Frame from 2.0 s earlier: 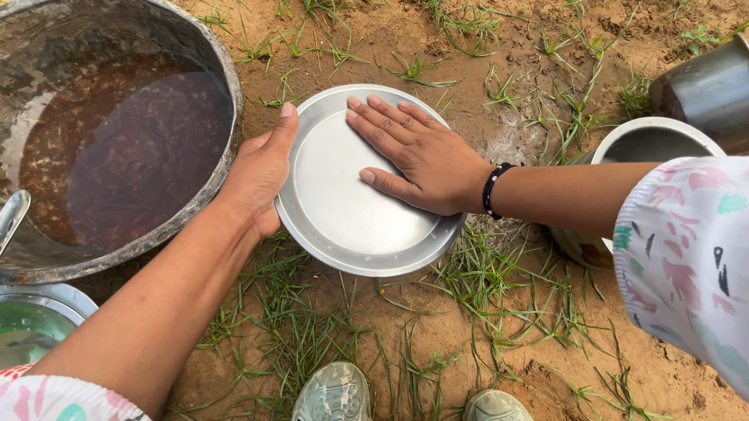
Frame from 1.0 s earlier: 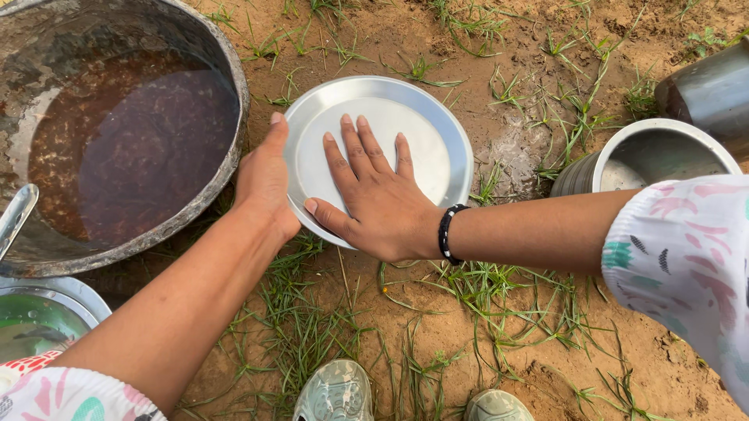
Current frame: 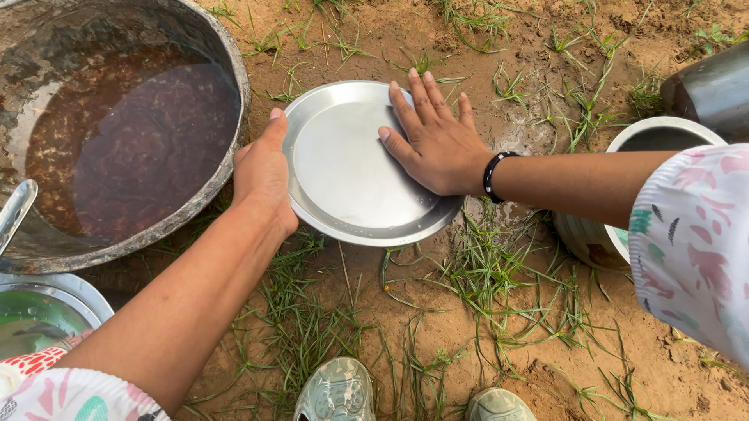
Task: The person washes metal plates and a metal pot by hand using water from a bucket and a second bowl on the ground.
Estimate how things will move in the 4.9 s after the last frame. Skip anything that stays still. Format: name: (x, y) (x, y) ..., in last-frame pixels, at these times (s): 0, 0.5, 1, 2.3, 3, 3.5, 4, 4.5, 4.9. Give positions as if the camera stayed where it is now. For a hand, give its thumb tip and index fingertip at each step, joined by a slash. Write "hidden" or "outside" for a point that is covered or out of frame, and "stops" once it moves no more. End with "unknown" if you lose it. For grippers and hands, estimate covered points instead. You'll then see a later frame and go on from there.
round steel plate: (370, 164) (372, 165) (395, 168) (382, 158) (396, 179) (349, 158) (371, 152) (374, 150) (364, 174)
left hand: (278, 111)/(304, 128) (274, 113)/(301, 128) (296, 117)/(322, 130) (276, 123)/(302, 127) (301, 124)/(324, 147) (269, 154)/(312, 160) (276, 141)/(294, 145) (276, 121)/(302, 118) (259, 108)/(302, 121)
right hand: (383, 134)/(395, 80) (318, 208)/(335, 130) (315, 153)/(340, 83) (296, 162)/(329, 99) (350, 99)/(384, 94) (287, 123)/(315, 92) (337, 238)/(289, 208) (290, 178)/(294, 111) (271, 149)/(311, 83)

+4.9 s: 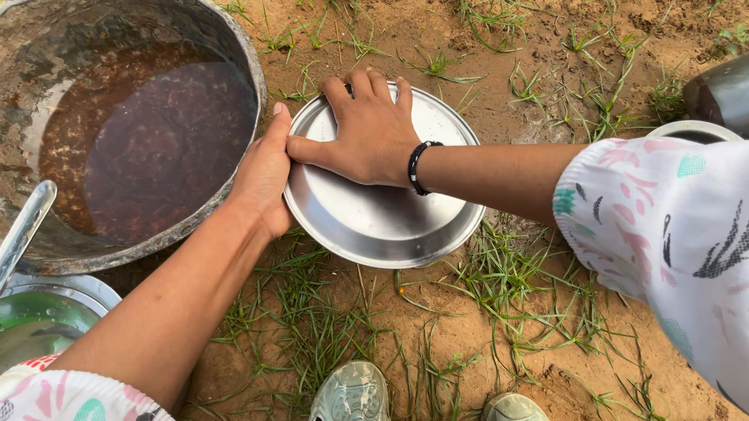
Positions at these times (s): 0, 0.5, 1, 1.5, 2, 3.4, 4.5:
round steel plate: (383, 174) (337, 224) (367, 192) (356, 158) (354, 118) (389, 94) (398, 88)
left hand: (278, 106)/(320, 119) (265, 89)/(283, 121) (173, 166)/(195, 158) (248, 30)/(259, 52) (458, 107)/(449, 65) (235, 65)/(251, 80) (322, 24)/(329, 63)
right hand: (290, 148)/(330, 80) (346, 96)/(350, 138) (387, 81)/(395, 130) (425, 85)/(408, 119) (457, 63)/(435, 92) (491, 36)/(455, 54) (513, 10)/(471, 33)

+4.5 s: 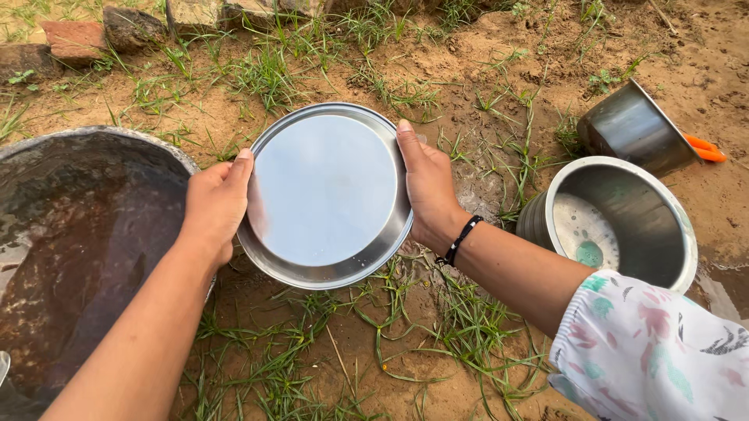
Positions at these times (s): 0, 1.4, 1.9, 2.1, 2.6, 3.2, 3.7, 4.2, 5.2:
round steel plate: (325, 195) (340, 229) (334, 216) (336, 202) (340, 221) (353, 192) (333, 221) (339, 182) (329, 196)
left hand: (248, 154)/(261, 181) (140, 268)/(162, 257) (361, 217)/(384, 200) (400, 254)/(393, 207) (337, 223)/(290, 171) (376, 294)/(377, 239) (350, 208)/(311, 154) (369, 233)/(388, 201) (130, 289)/(153, 278)
right hand: (405, 125)/(377, 145) (391, 168)/(376, 182) (396, 159)/(370, 173) (408, 152)/(377, 162) (400, 157)/(375, 169) (419, 141)/(394, 147) (392, 156)/(365, 169) (411, 137)/(377, 146) (403, 147)/(382, 159)

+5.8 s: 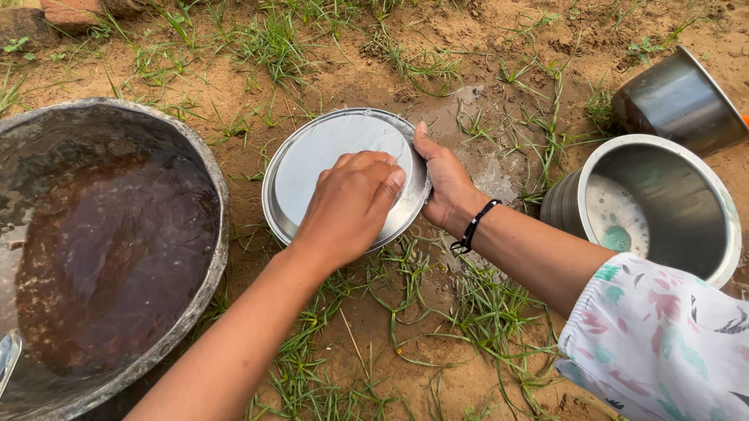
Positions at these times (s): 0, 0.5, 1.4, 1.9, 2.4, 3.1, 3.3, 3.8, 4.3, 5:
round steel plate: (346, 181) (340, 192) (340, 165) (340, 170) (342, 181) (341, 182) (350, 175) (358, 153) (337, 181) (344, 187)
left hand: (397, 173)/(391, 175) (336, 119)/(305, 97) (193, 94)/(230, 141) (106, 281)/(130, 267) (195, 148)/(213, 163) (393, 178)/(375, 124) (347, 170)/(296, 128) (439, 231)/(386, 203) (379, 160)/(352, 109) (346, 195)/(274, 162)
right hand: (419, 123)/(387, 138) (405, 114)/(377, 134) (408, 145)/(390, 153) (410, 129)/(389, 140) (408, 135)/(381, 145) (416, 117)/(377, 132) (419, 114)/(384, 129) (449, 113)/(411, 119) (424, 123)/(383, 133) (425, 125)/(388, 136)

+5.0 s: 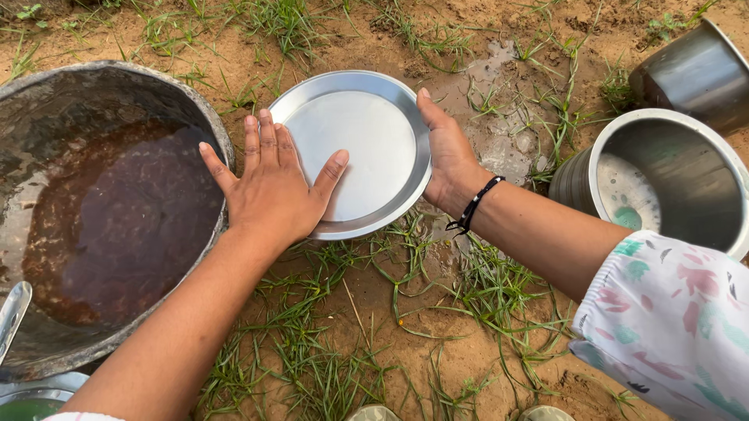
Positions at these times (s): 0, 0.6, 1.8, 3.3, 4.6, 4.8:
round steel plate: (343, 154) (345, 134) (341, 128) (321, 144) (334, 148) (347, 145)
left hand: (343, 159)/(273, 126) (398, 149)/(348, 104) (388, 140)/(347, 97) (378, 140)/(326, 81) (364, 124)/(304, 75) (382, 117)/(322, 76)
right hand: (425, 91)/(388, 103) (430, 74)/(394, 89) (413, 62)/(380, 76) (387, 68)/(354, 87) (405, 70)/(378, 90) (409, 62)/(383, 86)

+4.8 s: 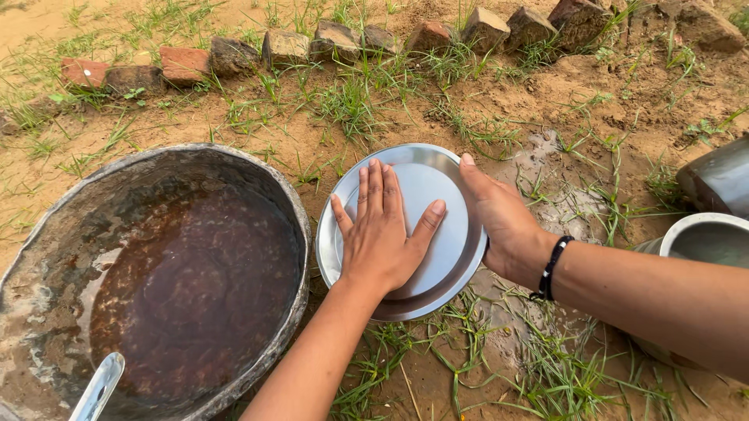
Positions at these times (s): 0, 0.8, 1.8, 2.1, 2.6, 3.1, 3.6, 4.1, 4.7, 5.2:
round steel plate: (403, 232) (360, 217) (457, 171) (387, 175) (254, 176) (177, 256) (189, 306) (187, 313) (184, 288) (189, 295)
left hand: (442, 209)/(382, 165) (396, 214)/(350, 166) (441, 215)/(438, 195) (348, 134)/(368, 146) (87, 176)/(172, 196) (74, 266)/(118, 245) (141, 293)/(137, 297) (144, 299)/(115, 300) (223, 259)/(192, 240) (195, 294)/(177, 257)
right hand: (470, 160)/(441, 177) (442, 181)/(410, 186) (497, 154)/(450, 160) (460, 176)/(446, 181) (389, 139)/(348, 155) (274, 200)/(258, 175) (228, 253)/(231, 218) (227, 255)/(228, 267) (228, 245)/(235, 270) (231, 224)/(230, 251)

